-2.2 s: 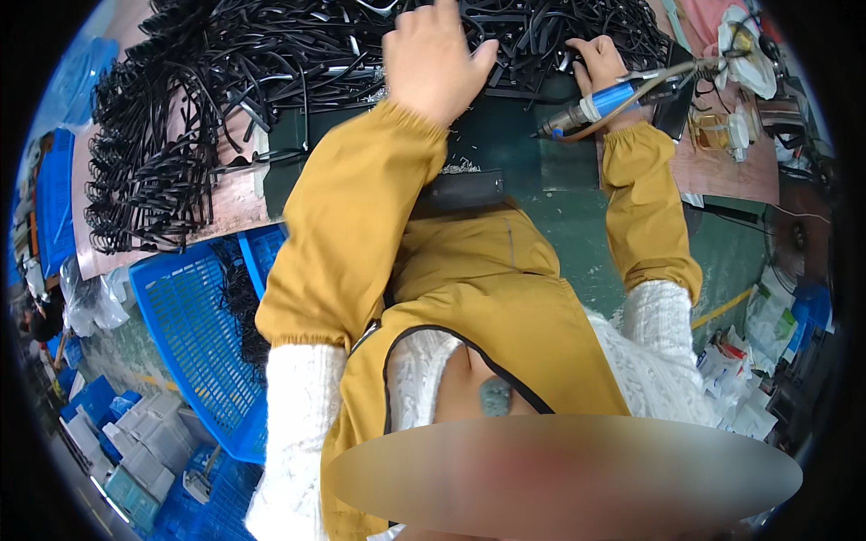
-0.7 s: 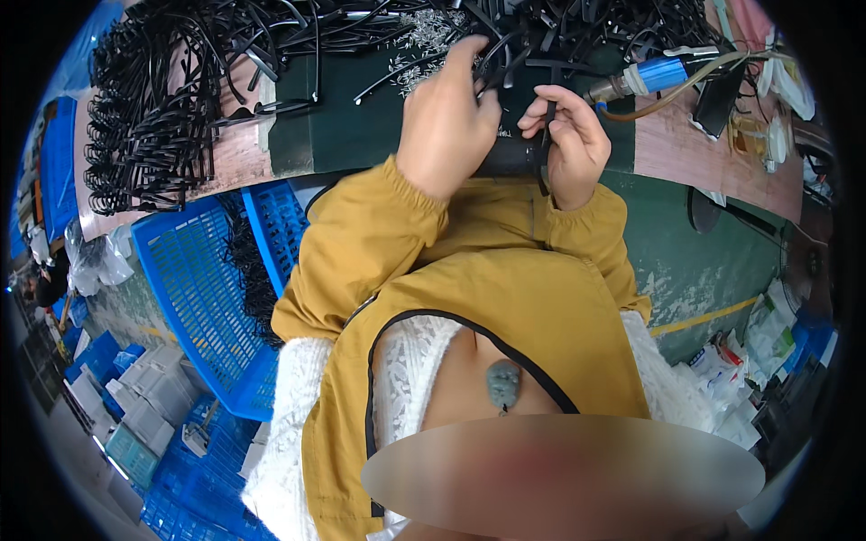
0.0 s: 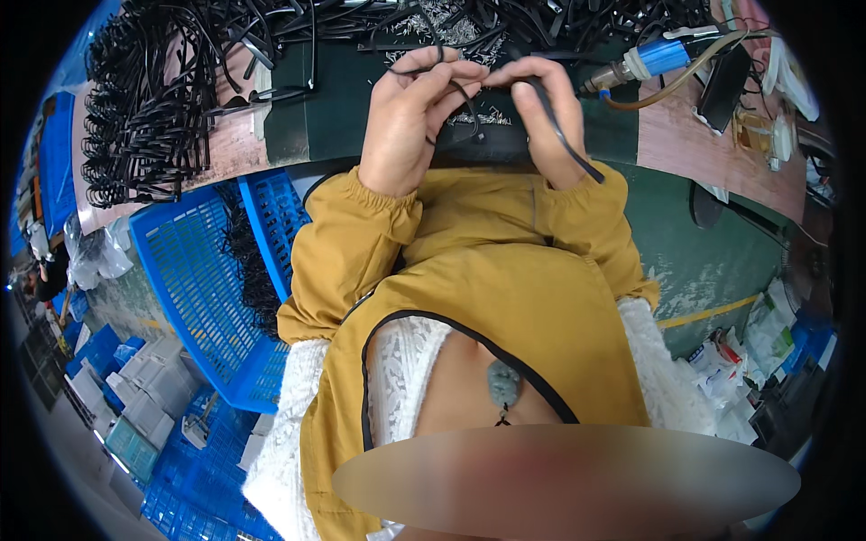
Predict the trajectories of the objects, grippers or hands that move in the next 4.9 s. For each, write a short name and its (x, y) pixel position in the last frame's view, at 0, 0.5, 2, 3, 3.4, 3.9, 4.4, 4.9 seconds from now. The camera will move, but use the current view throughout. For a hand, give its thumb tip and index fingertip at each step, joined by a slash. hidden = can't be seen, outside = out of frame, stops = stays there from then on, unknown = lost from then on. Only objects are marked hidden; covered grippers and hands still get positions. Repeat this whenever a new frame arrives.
blue electric screwdriver: (662, 57) (662, 57) (662, 57) (662, 57) (662, 57) (662, 57) (662, 57) (666, 77)
black eyeglass front frame: (440, 78) (411, 111) (438, 195) (395, 165) (410, 159) (475, 210) (474, 213) (439, 173)
black eyeglass temple arm: (558, 128) (594, 129) (535, 122) (495, 225) (505, 243) (497, 244) (505, 218) (385, 201)
black eyeglass temple arm: hidden hidden hidden hidden (598, 142) (559, 106) (509, 107) (400, 74)
left hand: (431, 60)/(441, 52) (427, 92)/(439, 69) (475, 204)/(432, 162) (395, 134)/(419, 121) (386, 118)/(450, 122) (486, 173)/(515, 171) (488, 177)/(517, 173) (446, 124)/(480, 110)
right hand: (511, 88)/(506, 71) (578, 116)/(554, 85) (515, 123)/(509, 118) (388, 5)/outside (561, 99)/(544, 58) (508, 130)/(510, 118) (501, 133)/(497, 122) (700, 47)/(689, 23)

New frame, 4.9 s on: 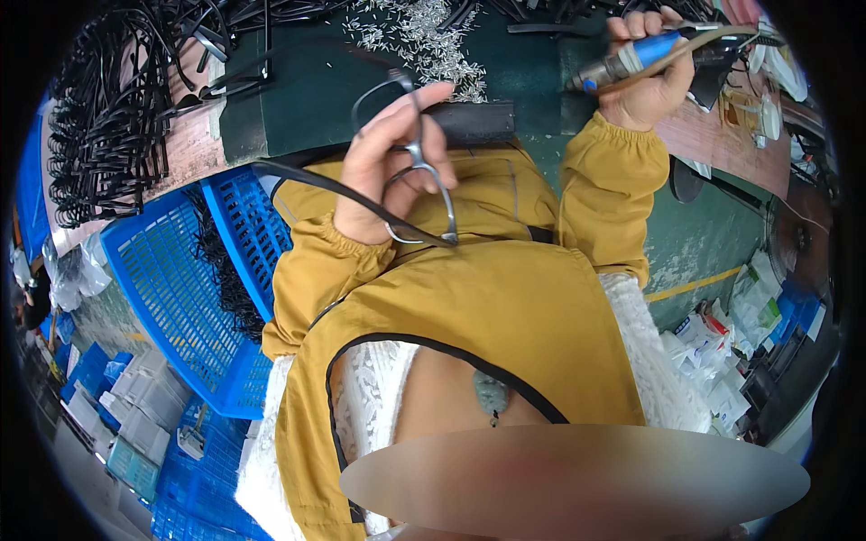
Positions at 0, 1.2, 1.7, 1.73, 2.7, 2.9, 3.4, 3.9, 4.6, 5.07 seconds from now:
blue electric screwdriver: (654, 51) (582, 84) (616, 52) (619, 48) (549, 25) (559, 24) (580, 60) (576, 40) (544, 30) (653, 55)
black eyeglass front frame: (410, 160) (464, 210) (448, 203) (437, 200) (450, 205) (449, 201) (466, 202) (468, 200) (453, 198) (221, 225)
black eyeglass temple arm: (352, 195) (381, 219) (374, 222) (362, 217) (534, 184) (536, 184) (537, 177) (536, 173) (534, 175) hidden
black eyeglass temple arm: (363, 54) (408, 94) (379, 87) (356, 82) (509, 300) (511, 294) (522, 292) (523, 292) (511, 285) (315, 145)
left hand: (415, 105)/(453, 89) (473, 157)/(489, 158) (445, 151)/(477, 150) (426, 146)/(467, 141) (457, 182)/(477, 161) (457, 177)/(472, 159) (460, 185)/(484, 164) (458, 191)/(483, 154) (461, 174)/(475, 152) (250, 181)/(229, 173)
right hand: (691, 22)/outside (598, 79)/(580, 50) (627, 11)/(600, 12) (629, 4)/(604, 4) outside outside/(550, 0) outside/(545, 13) outside/(564, 4) outside/(566, 3) (661, 28)/(644, 17)

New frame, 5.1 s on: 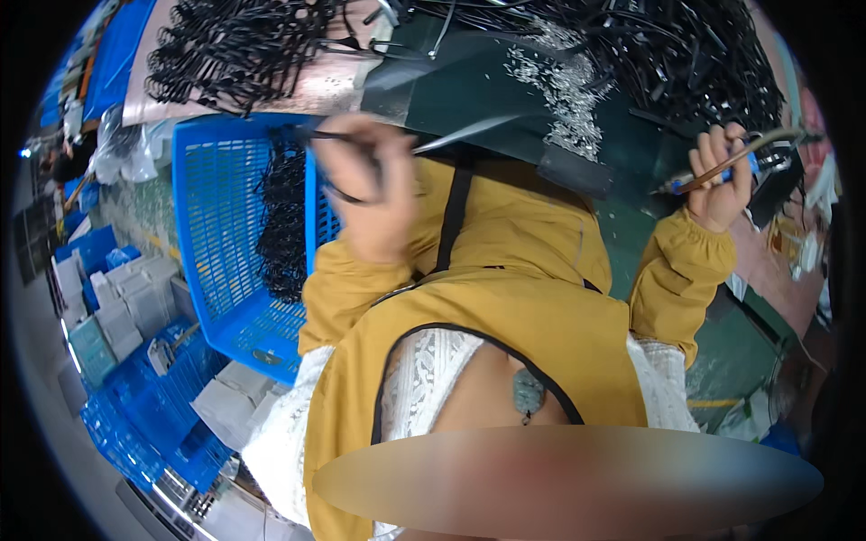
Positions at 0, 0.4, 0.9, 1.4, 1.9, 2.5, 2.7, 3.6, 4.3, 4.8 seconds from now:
black eyeglass front frame: hidden hidden hidden hidden hidden (533, 154) (513, 197) (477, 140) (477, 136) (542, 222)
black eyeglass temple arm: hidden hidden hidden hidden hidden (656, 185) (612, 166) (571, 220) (575, 210) (546, 264)
left hand: (389, 136)/(374, 119) (341, 49)/(276, 12) (331, 43)/(317, 24) (405, 25)/(391, 35) outside (564, 165)/(568, 142) (546, 218)/(538, 179) (487, 109)/(513, 123) (465, 94)/(512, 123) (570, 199)/(590, 213)
right hand: (744, 148)/(734, 136) (753, 157)/(734, 129) (706, 100)/(699, 77) (730, 114)/(729, 99) (788, 220)/(787, 202) (617, 171)/(614, 164) (595, 163)/(595, 156) outside outside (610, 171)/(608, 162)

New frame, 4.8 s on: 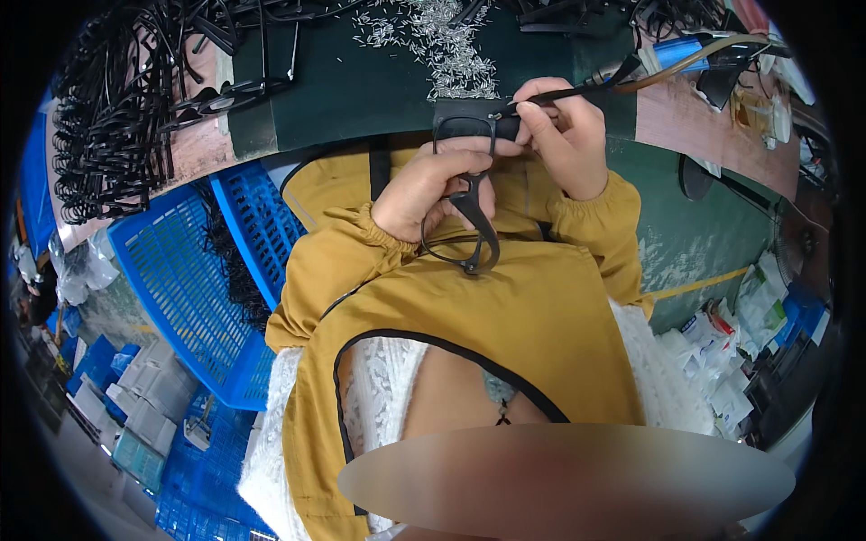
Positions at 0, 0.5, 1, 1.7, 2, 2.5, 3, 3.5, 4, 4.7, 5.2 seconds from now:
blue electric screwdriver: (678, 54) (678, 54) (672, 50) (632, 50) (613, 83) (635, 43) (626, 92) (611, 97) (597, 83) (607, 100) (625, 51)
black eyeglass front frame: (464, 187) (468, 189) (475, 165) (482, 199) (478, 201) (465, 200) (475, 202) (477, 206) (476, 206) (474, 203) (456, 206)
black eyeglass temple arm: (484, 230) (528, 235) (485, 186) (437, 209) (432, 206) (429, 207) (437, 205) (437, 208) (435, 207) (432, 207) (442, 213)
black eyeglass temple arm: (575, 91) (530, 83) (448, 43) (427, 82) (421, 82) (406, 65) (424, 81) (427, 82) (424, 83) (421, 81) (413, 70)
left hand: (484, 152)/(517, 155) (486, 155)/(516, 152) (480, 105)/(500, 88) (496, 152)/(501, 151) (490, 149)/(505, 151) (475, 144)/(509, 145) (489, 153)/(494, 161) (491, 155)/(501, 157) (491, 158)/(507, 165) (489, 147)/(501, 151) (471, 143)/(499, 151)
right hand: (521, 103)/(516, 93) (502, 110)/(501, 95) (709, 46)/(688, 21) (678, 31)/(623, 9) (653, 91)/(605, 56) (672, 13)/outside (665, 105)/(623, 41) (653, 108)/(608, 29) (623, 97)/(594, 72) (621, 102)/(590, 63) (657, 32)/(616, 5)

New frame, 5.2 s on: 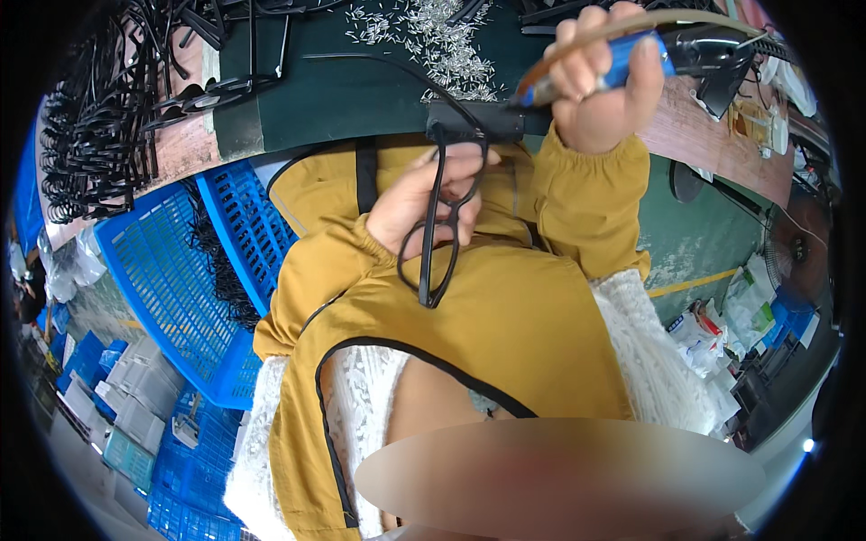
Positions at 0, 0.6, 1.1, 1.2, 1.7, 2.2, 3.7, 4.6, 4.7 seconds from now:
blue electric screwdriver: (631, 58) (619, 61) (614, 62) (614, 60) (615, 51) (661, 58) (681, 82) stops
black eyeglass front frame: (447, 210) (449, 170) (453, 204) (456, 206) (449, 198) (367, 137) (463, 207) (456, 206) (452, 204)
black eyeglass temple arm: (432, 216) (524, 161) (544, 179) (545, 180) (544, 179) hidden (367, 243) (349, 243) (341, 240)
black eyeglass temple arm: (406, 68) (540, 241) (509, 311) (512, 311) (504, 301) hidden (440, 58) (402, 125) (404, 122)
left hand: (463, 146)/(492, 153) (469, 150)/(481, 128) (456, 185)/(487, 160) (454, 183)/(485, 163) (462, 172)/(481, 160) (381, 114)/(382, 80) (483, 162)/(497, 153) (475, 158)/(486, 151) (476, 156)/(489, 152)
right hand: (666, 41)/(624, 11) (646, 20)/outside (621, 26)/outside (621, 25)/(589, 0) (627, 1)/outside (675, 37)/(655, 27) (603, 119)/(621, 107) (526, 138)/(516, 97) (685, 136)/(701, 106)

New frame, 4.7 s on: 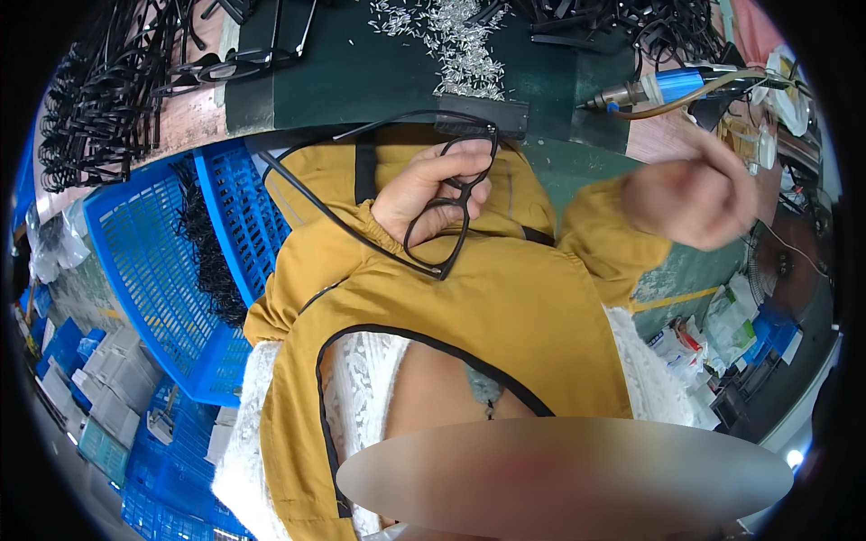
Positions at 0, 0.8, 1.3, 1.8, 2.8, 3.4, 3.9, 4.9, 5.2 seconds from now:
blue electric screwdriver: (678, 85) (617, 103) (607, 96) (610, 92) (678, 65) stops
black eyeglass front frame: (453, 196) (451, 199) (444, 199) (447, 198) (175, 215) (177, 148) (199, 80) (204, 94) (207, 100)
black eyeglass temple arm: (341, 225) (329, 227) (323, 223) (326, 226) (261, 135) hidden hidden hidden hidden
left hand: (480, 151)/(491, 149) (477, 137)/(500, 146) (475, 143)/(499, 147) (477, 147)/(500, 150) (138, 164)/(129, 177) (137, 116)/(136, 128) (237, 43)/(214, 38) unknown
right hand: (678, 140)/(694, 113) (665, 118)/(615, 60) (595, 83)/(592, 65) (604, 80)/(591, 66) outside outside outside outside (607, 33)/(593, 15)

